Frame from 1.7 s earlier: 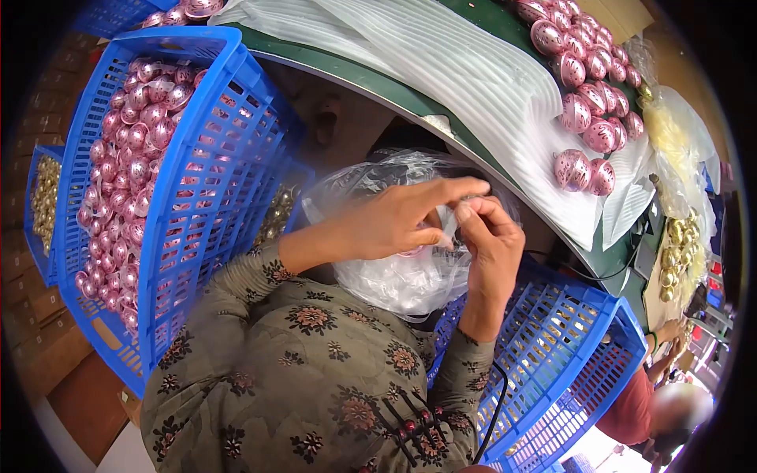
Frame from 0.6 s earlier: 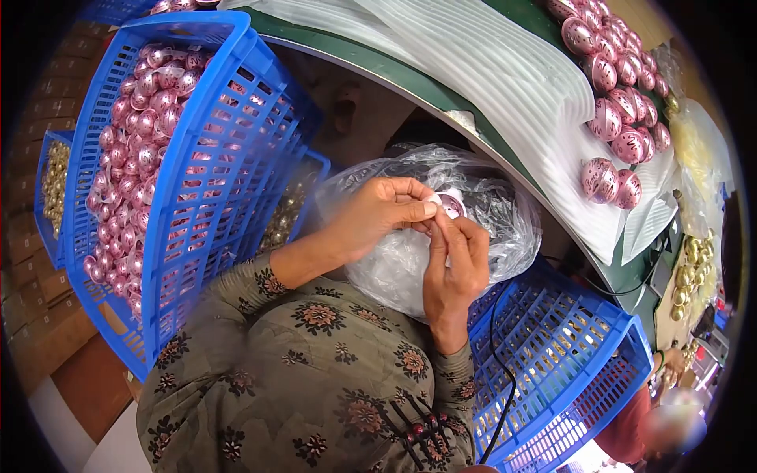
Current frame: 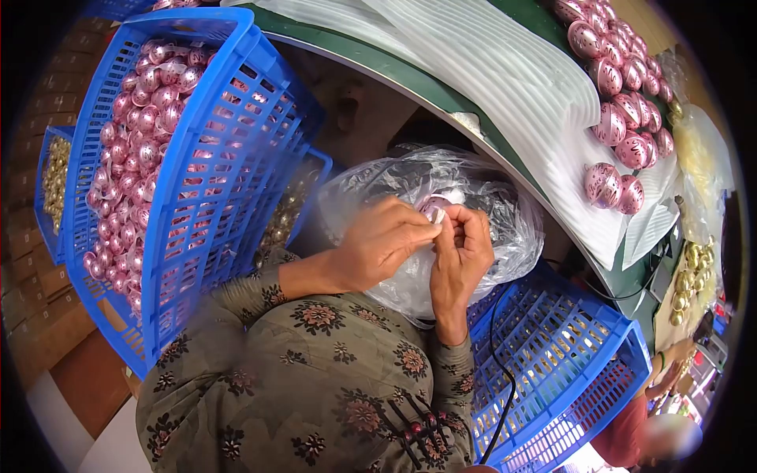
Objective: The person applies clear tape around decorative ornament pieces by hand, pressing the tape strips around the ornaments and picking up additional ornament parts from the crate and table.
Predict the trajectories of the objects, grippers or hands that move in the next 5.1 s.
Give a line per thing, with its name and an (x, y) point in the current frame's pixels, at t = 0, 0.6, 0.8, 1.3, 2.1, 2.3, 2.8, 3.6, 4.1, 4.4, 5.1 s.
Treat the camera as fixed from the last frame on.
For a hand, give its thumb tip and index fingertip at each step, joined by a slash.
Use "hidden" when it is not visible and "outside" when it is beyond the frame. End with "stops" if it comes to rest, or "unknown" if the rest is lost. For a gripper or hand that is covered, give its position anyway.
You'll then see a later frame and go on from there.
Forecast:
pink ball ornament: (434, 213) (432, 219) (430, 218) (445, 231) hidden hidden hidden hidden hidden hidden hidden
pink ball ornament: hidden hidden hidden hidden hidden hidden outside (459, 191) (448, 228) (451, 234) (445, 236)
translucent white strip: (436, 216) (428, 200) (425, 198) (424, 210) hidden hidden hidden hidden hidden hidden hidden
translucent white strip: hidden hidden hidden hidden hidden hidden hidden (483, 248) (466, 271) (463, 263) (446, 256)
left hand: (423, 234)/(430, 227) (423, 193)/(423, 195) (419, 185)/(423, 190) (395, 180)/(399, 187) (129, 154)/(111, 141) (252, 131)/(251, 109) outside (444, 206)/(464, 156) (434, 261)/(463, 196) (437, 267)/(468, 209) (450, 244)/(466, 225)
right hand: (441, 216)/(443, 215) (437, 215)/(447, 215) (434, 218)/(450, 218) (449, 239)/(455, 238) (378, 240)/(381, 231) (366, 230)/(371, 225) (459, 220)/(460, 216) (488, 254)/(488, 247) (464, 278)/(464, 274) (460, 273)/(461, 269) (445, 266)/(461, 256)

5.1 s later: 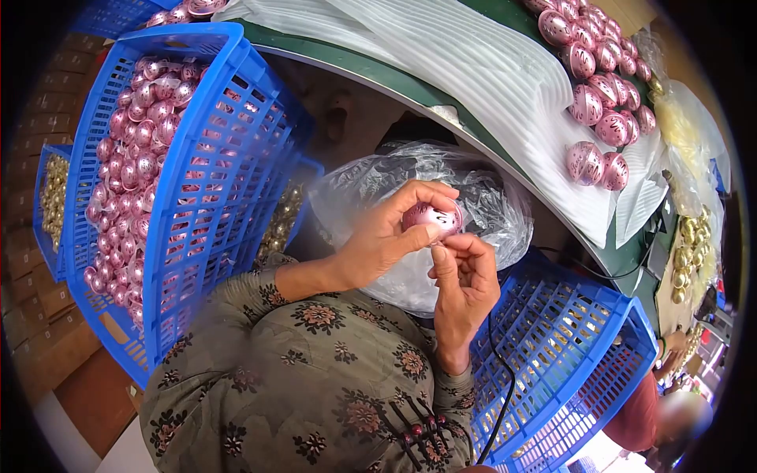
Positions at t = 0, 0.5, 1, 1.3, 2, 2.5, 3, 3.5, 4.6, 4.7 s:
pink ball ornament: (432, 220) (436, 204) (413, 239) (407, 233) (411, 231) (411, 230) (424, 212) (434, 197) (412, 202) (413, 205)
translucent white strip: (435, 241) (430, 239) (428, 231) (422, 213) (420, 222) (441, 205) (439, 209) (424, 201) (413, 209) (411, 214)
left hand: (437, 227)/(451, 209) (432, 218)/(438, 209) (431, 210)/(436, 204) (422, 199)/(430, 183) (425, 201)/(426, 167) (433, 227)/(445, 188) (435, 231)/(464, 219) (425, 198)/(426, 206) (403, 227)/(406, 216) (397, 225)/(398, 209)
right hand: (435, 251)/(450, 240) (417, 261)/(439, 239) (436, 257)/(434, 237) (421, 221)/(416, 223) (413, 245)/(415, 238) (440, 219)/(448, 205) (458, 202)/(457, 202) (433, 213)/(436, 208) (416, 207)/(418, 204) (416, 210)/(418, 209)

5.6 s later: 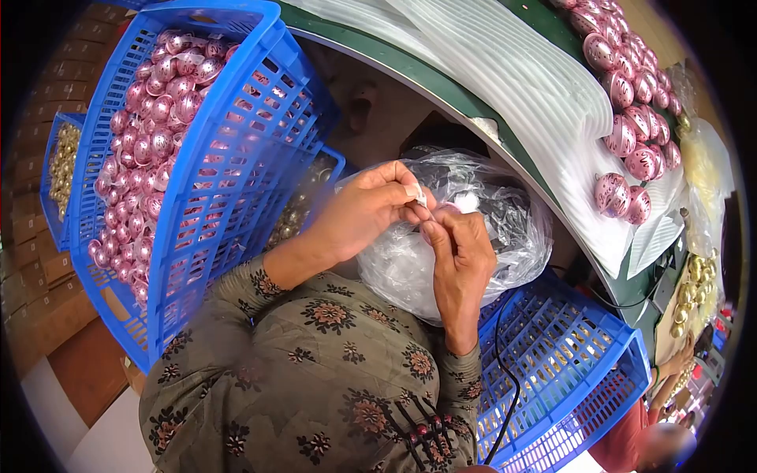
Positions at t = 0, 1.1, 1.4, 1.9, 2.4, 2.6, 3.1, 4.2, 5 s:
left hand: (411, 186)/(416, 189) (296, 119)/(294, 98) (415, 31)/(415, 7) outside outside unknown
right hand: (432, 225)/(442, 218) (428, 232)/(434, 226) (474, 231)/(475, 229) (491, 218)/(494, 216) (487, 201)/(488, 201) (485, 204)/(484, 206) (487, 209)/(492, 207) (494, 203)/(496, 202) (493, 199)/(494, 200)

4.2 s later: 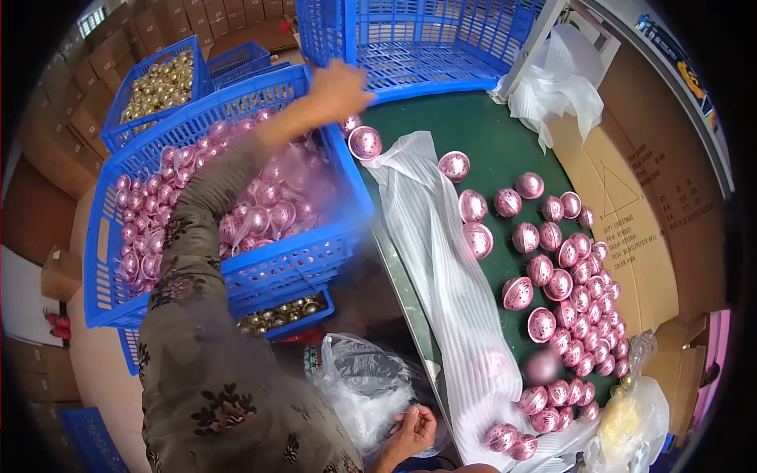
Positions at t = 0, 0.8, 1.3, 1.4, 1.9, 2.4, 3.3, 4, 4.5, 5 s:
pink ball ornament: (350, 123) (350, 123) (350, 123) (350, 123) (350, 123) hidden hidden (452, 422) (390, 421) (376, 425)
pink ball ornament: hidden (338, 102) (329, 78) (345, 78) (561, 250) hidden hidden hidden hidden hidden
pink ball ornament: (364, 143) (364, 143) (364, 143) (364, 143) (364, 143) (378, 138) (613, 338) hidden hidden hidden
translucent white strip: hidden hidden hidden hidden hidden hidden hidden (406, 443) (378, 444) (371, 440)
left hand: (372, 100)/(357, 87) (339, 112)/(333, 86) (344, 85)/(326, 65) (361, 86)/(343, 62) (505, 194)/(538, 159) (364, 146)/(385, 120) (574, 309)/(605, 293) (434, 384)/(458, 367) (384, 396)/(409, 393) (378, 410)/(395, 405)
right hand: (414, 409)/(416, 408) (414, 407)/(414, 408) (414, 408)/(416, 407) (413, 407)/(415, 407) (414, 409)/(415, 410) (413, 407)/(417, 406) (411, 409)/(414, 406) (422, 446)/(429, 440) (382, 445)/(390, 440) (369, 443)/(373, 441)

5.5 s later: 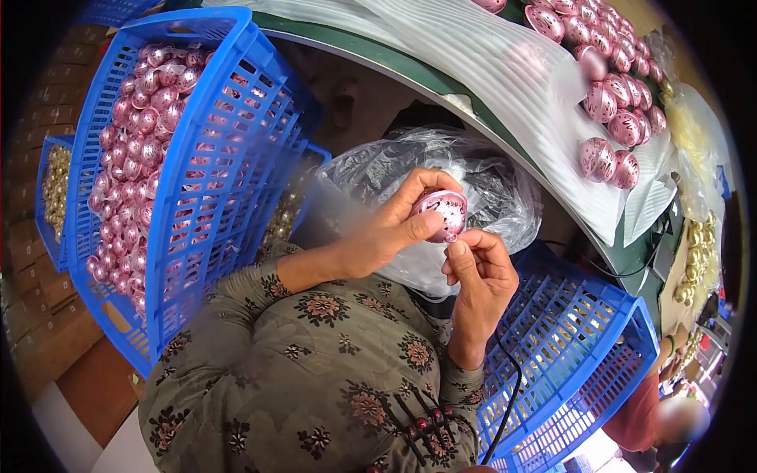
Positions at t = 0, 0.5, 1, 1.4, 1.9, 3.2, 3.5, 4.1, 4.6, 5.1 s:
pink ball ornament: (440, 215) (438, 208) (440, 208) (452, 197) (437, 228) (439, 221) (440, 225) (435, 196) (431, 190) (419, 188)
translucent white strip: (451, 241) (445, 234) (440, 235) (449, 231) (449, 245) (457, 197) (458, 212) (427, 182) (418, 181) (421, 192)
left hand: (443, 222)/(452, 188) (441, 210)/(451, 184) (441, 203)/(454, 181) (448, 219)/(451, 213) (439, 198)/(444, 192) (451, 213)/(455, 183) (448, 221)/(484, 189) (426, 177)/(426, 188) (419, 182)/(424, 184) (411, 207)/(410, 190)
right hand: (455, 245)/(459, 237) (443, 241)/(458, 228) (435, 241)/(454, 229) (440, 241)/(458, 228) (452, 254)/(452, 236) (467, 203)/(471, 199) (471, 188)/(469, 189) (439, 199)/(442, 190) (425, 205)/(432, 184) (423, 192)/(426, 190)

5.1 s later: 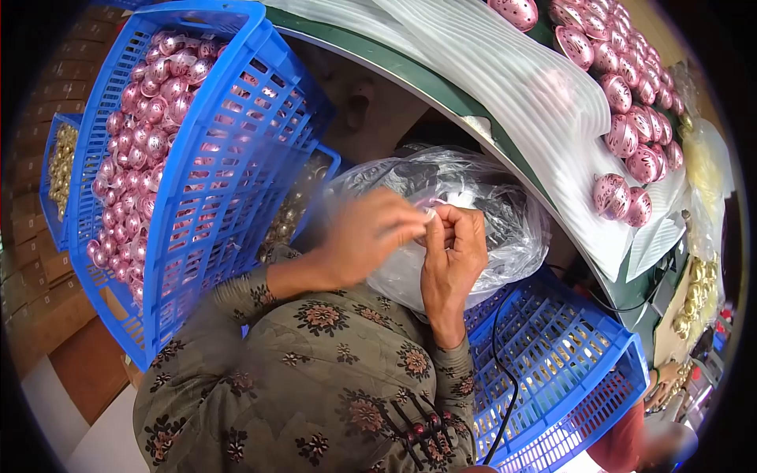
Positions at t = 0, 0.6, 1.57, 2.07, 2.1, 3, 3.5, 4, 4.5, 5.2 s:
pink ball ornament: (428, 215) (422, 221) (436, 236) hidden hidden hidden hidden hidden hidden hidden
pink ball ornament: hidden hidden hidden hidden hidden hidden hidden hidden outside (483, 162)
translucent white strip: (429, 215) (420, 205) (421, 248) hidden hidden hidden hidden hidden hidden hidden
left hand: (418, 231)/(419, 213) (410, 190)/(413, 198) (351, 209)/(356, 210) (224, 156)/(213, 141) (267, 162)/(262, 146) (397, 186)/(415, 164) (406, 186)/(418, 165) (451, 202)/(453, 200) outside (483, 153)/(500, 131)
right hand: (432, 215)/(435, 213) (424, 218)/(439, 219) (447, 253)/(455, 252) (453, 236)/(457, 230) (446, 233)/(449, 227) (445, 220)/(448, 222) (464, 227)/(463, 229) (486, 231)/(488, 226) (478, 227)/(476, 219) (497, 250)/(498, 240)

